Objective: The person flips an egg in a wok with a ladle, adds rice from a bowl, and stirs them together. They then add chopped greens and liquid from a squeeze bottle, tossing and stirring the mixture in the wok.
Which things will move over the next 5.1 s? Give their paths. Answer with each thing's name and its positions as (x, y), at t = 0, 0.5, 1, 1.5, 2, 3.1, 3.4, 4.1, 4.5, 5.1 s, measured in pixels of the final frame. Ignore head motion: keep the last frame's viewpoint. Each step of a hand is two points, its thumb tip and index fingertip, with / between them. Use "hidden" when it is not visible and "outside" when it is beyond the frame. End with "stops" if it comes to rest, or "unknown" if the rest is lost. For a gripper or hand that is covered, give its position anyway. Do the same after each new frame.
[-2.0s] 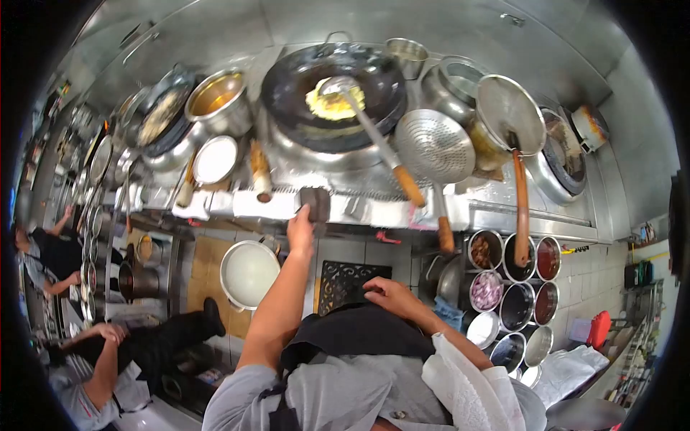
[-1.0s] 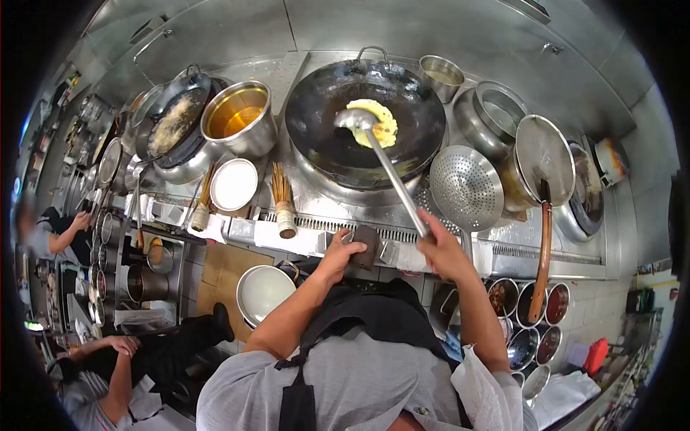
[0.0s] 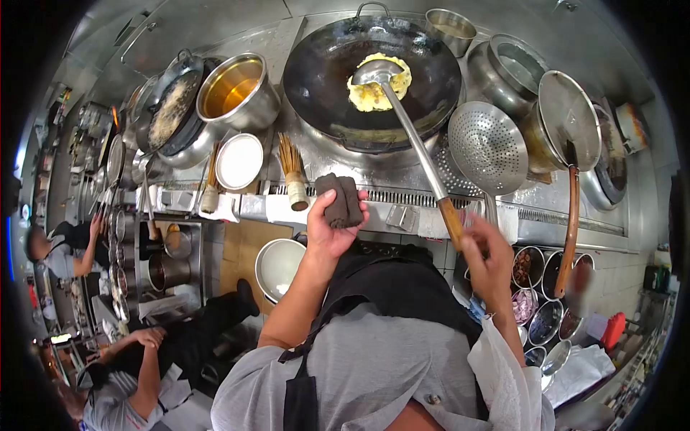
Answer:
steel ladle with wooden handle: (413, 140) (413, 140) (413, 140) (413, 140) (413, 140) (413, 140) (413, 140) (400, 162) (427, 137) (433, 166)
dark folded cloth: (340, 200) (355, 155) (363, 156) (361, 182) (360, 184) (362, 184) (362, 184) (368, 169) (369, 167) (371, 173)
fried egg: (379, 84) (379, 84) (379, 84) (379, 84) (379, 84) (379, 84) (379, 84) (379, 84) (380, 79) (372, 98)
left hand: (330, 193)/(350, 185) (346, 128)/(359, 137) (360, 137)/(361, 140) (357, 164)/(362, 165) (358, 167)/(363, 168) (359, 167)/(362, 167) (359, 166)/(361, 167) (361, 148)/(363, 150) (361, 148)/(364, 147) (365, 148)/(371, 148)
right hand: (462, 244)/(469, 215) (458, 277)/(459, 261) (451, 295)/(451, 292) (433, 256)/(433, 254) (436, 241)/(434, 243) (438, 239)/(435, 242) (439, 237)/(436, 241) (450, 219)/(432, 219) (432, 232)/(432, 203) (469, 247)/(467, 207)

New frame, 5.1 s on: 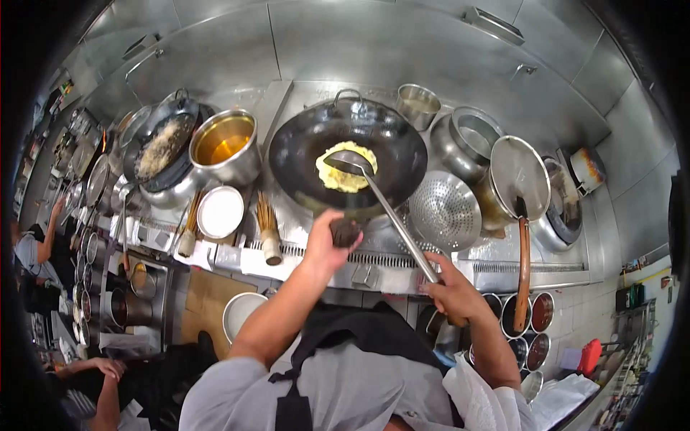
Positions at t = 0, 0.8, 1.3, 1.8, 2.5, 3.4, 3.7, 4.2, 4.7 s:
steel ladle with wooden handle: (397, 223) (393, 218) (400, 203) (284, 150) (261, 162) (262, 166) (264, 162) (371, 137) (429, 177)
dark folded cloth: (344, 232) (341, 223) (264, 282) (253, 268) (232, 277) (286, 298) (286, 295) (302, 285) (337, 277)
left hand: (340, 211)/(345, 211) (336, 205)/(339, 206) (256, 277)/(266, 269) (243, 263)/(250, 256) (227, 274)/(230, 259) (288, 297)/(296, 282) (289, 296)/(291, 271) (304, 286)/(312, 274) (341, 279)/(349, 268)
right hand: (427, 291)/(425, 259) (398, 295)/(402, 274) (406, 279)/(409, 263) (295, 203)/(295, 181) (268, 190)/(263, 186) (267, 202)/(268, 190) (275, 193)/(267, 186) (373, 179)/(371, 160) (449, 283)/(455, 242)

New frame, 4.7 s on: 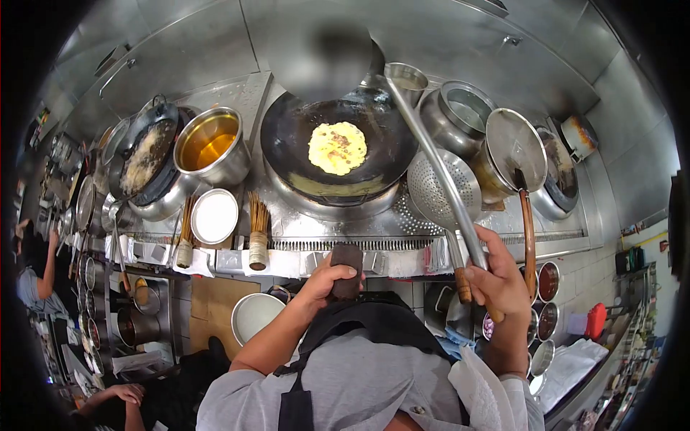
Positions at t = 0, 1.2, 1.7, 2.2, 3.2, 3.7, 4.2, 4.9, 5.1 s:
steel ladle with wooden handle: (433, 159) (383, 217) (379, 239) (376, 238) (378, 178) (378, 178) (383, 171) (420, 206) (420, 232)
dark folded cloth: (346, 270) (307, 344) (300, 359) (295, 371) (314, 354) (319, 281) (335, 210) (347, 226) (350, 222)
fried egg: (337, 148) (331, 150) (336, 146) (336, 146) (336, 146) (336, 146) (336, 146) (339, 164) (340, 157)
left hand: (351, 273)/(357, 259) (313, 343)/(313, 340) (306, 383)/(299, 381) (304, 382)/(299, 378) (320, 350)/(312, 345) (314, 272)/(325, 270) (322, 185)/(337, 195) (339, 207)/(343, 209) (343, 203)/(346, 205)
right hand: (466, 268)/(466, 225) (392, 291)/(389, 276) (377, 310)/(379, 299) (371, 312)/(374, 301) (432, 235)/(436, 211) (469, 268)/(481, 240) (389, 244)/(399, 218) (448, 285)/(452, 251) (475, 291)/(466, 252)

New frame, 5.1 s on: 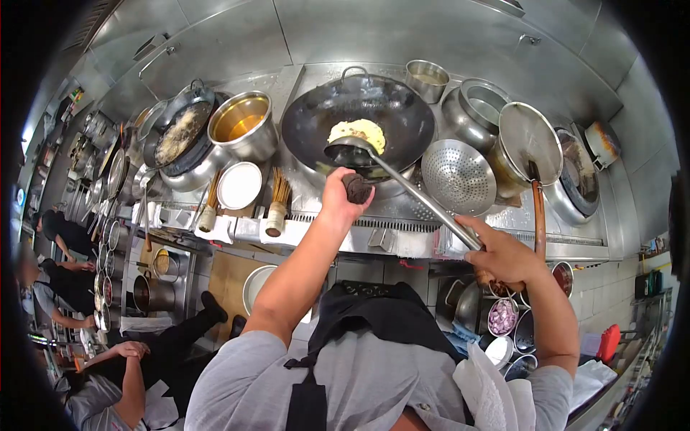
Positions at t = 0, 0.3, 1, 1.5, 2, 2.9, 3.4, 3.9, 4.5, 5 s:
black wok: (358, 127) (357, 131) (358, 122) (359, 123) (359, 123) (360, 121) (360, 121) (363, 114) (357, 188) (353, 197)
steel ladle with wooden handle: (418, 196) (416, 184) (403, 170) (402, 165) (399, 158) (465, 220) (461, 241) stops
dark folded cloth: (357, 187) (358, 194) (355, 185) (355, 188) (355, 190) (354, 181) (354, 181) (348, 196) (347, 289) (339, 347)
fried egg: (357, 136) (360, 131) (359, 136) (358, 131) (358, 131) (358, 131) (358, 131) (361, 121) (364, 206) (361, 215)
left hand: (351, 169)/(355, 172) (353, 171)/(356, 174) (351, 167)/(353, 168) (351, 171)/(354, 173) (350, 172)/(352, 174) (350, 164)/(352, 165) (350, 164)/(354, 166) (346, 186)/(352, 184) (345, 273)/(348, 269) (330, 338)/(340, 330)
right hand: (470, 256)/(463, 217) (458, 233)/(445, 197) (441, 239)/(439, 199) (412, 207)/(412, 190) (399, 192)/(402, 177) (449, 277)/(469, 255) (443, 327)/(443, 328) (431, 338)/(434, 333) (428, 365)/(428, 361) (426, 360)/(425, 359)

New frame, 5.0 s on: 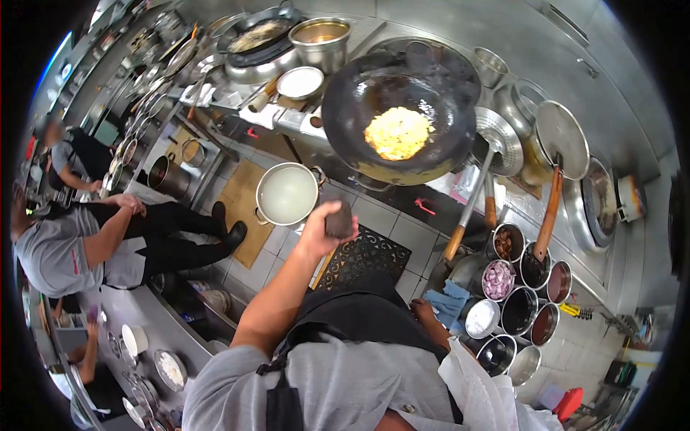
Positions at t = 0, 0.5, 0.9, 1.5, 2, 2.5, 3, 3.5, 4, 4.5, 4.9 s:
dark folded cloth: (339, 220) (231, 326) (206, 342) (195, 353) (145, 364) (141, 347) (144, 358) (179, 378) (179, 370) (249, 330) (254, 325)
wide steel bowl: (170, 370) (170, 370) (170, 370) (163, 341) (232, 274) (227, 287) (228, 294) (234, 279) (367, 102) (389, 115) (399, 93)
white rice: (170, 370) (170, 370) (170, 370) (165, 341) (243, 268) (242, 281) (248, 285) (256, 269) (389, 89) (391, 116) (392, 131)
small steel bowl of chopped greens: hidden (126, 354) (126, 354) (126, 354) (126, 354) (126, 354) (128, 355) (164, 384) (175, 390) stops
left hand: (335, 203)/(346, 206) (242, 332)/(229, 317) (215, 348)/(196, 335) (196, 352)/(184, 344) (146, 360)/(132, 362) (141, 346)/(129, 342) (145, 355)/(133, 356) (177, 372)/(169, 376) (181, 364)/(169, 363) (256, 330)/(245, 320) (262, 324)/(252, 315)
right hand: (408, 306)/(408, 306) (281, 262)/(287, 262) (169, 348)/(174, 342) (170, 335)/(169, 330) (255, 287)/(257, 270) (249, 300)/(251, 288) (249, 305)/(251, 293) (256, 296)/(254, 284) (401, 124)/(408, 90) (414, 122)/(409, 99) (418, 96)/(409, 76)

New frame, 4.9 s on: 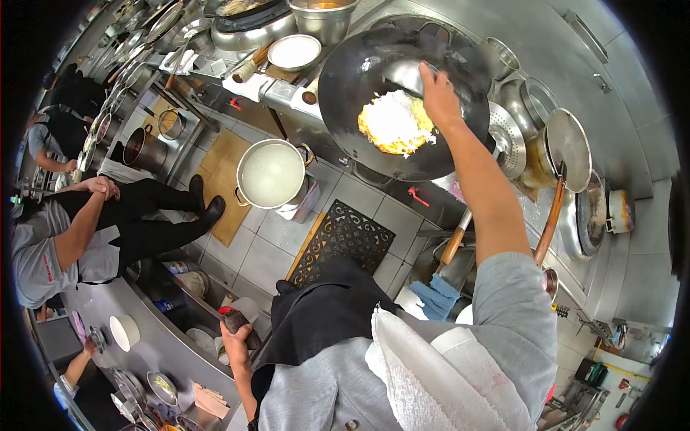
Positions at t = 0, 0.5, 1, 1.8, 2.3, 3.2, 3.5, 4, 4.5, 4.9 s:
black wok: (401, 105) (401, 105) (401, 105) (401, 105) (401, 105) (444, 43) (436, 22) (454, 13) (454, 13) (427, 12)
steel ladle with wooden handle: (474, 203) (474, 203) (474, 203) (474, 203) (474, 203) (520, 143) (493, 24) outside outside outside
dark folded cloth: (239, 326) (225, 323) (174, 314) (97, 345) (258, 233) (396, 100) (410, 81) (384, 99) (378, 97) (410, 74)
fried egg: (397, 136) (397, 136) (397, 136) (397, 136) (397, 136) (426, 78) (429, 59) (429, 59) (433, 54) (422, 48)
wide steel bowl: (414, 78) (384, 37) (125, 288) hidden hidden hidden hidden hidden hidden hidden
white rice: (392, 116) (392, 116) (392, 116) (392, 116) (392, 116) (423, 66) (428, 48) (428, 48) (428, 44) (415, 29)
left hand: (248, 326)/(236, 315) (233, 324)/(218, 308) (180, 317)/(153, 297) (90, 338)/(92, 333) (255, 224)/(270, 223) (401, 87)/(402, 93) (414, 68)/(416, 74) (383, 86)/(392, 97) (377, 83)/(385, 94) (412, 57)/(417, 69)
right hand: (433, 84)/(427, 60) (407, 66)/(418, 46) (148, 278)/(150, 262) (330, 294)/(334, 297) (349, 300)/(354, 298) (478, 212)/(481, 205) (529, 136)/(514, 112) outside outside outside

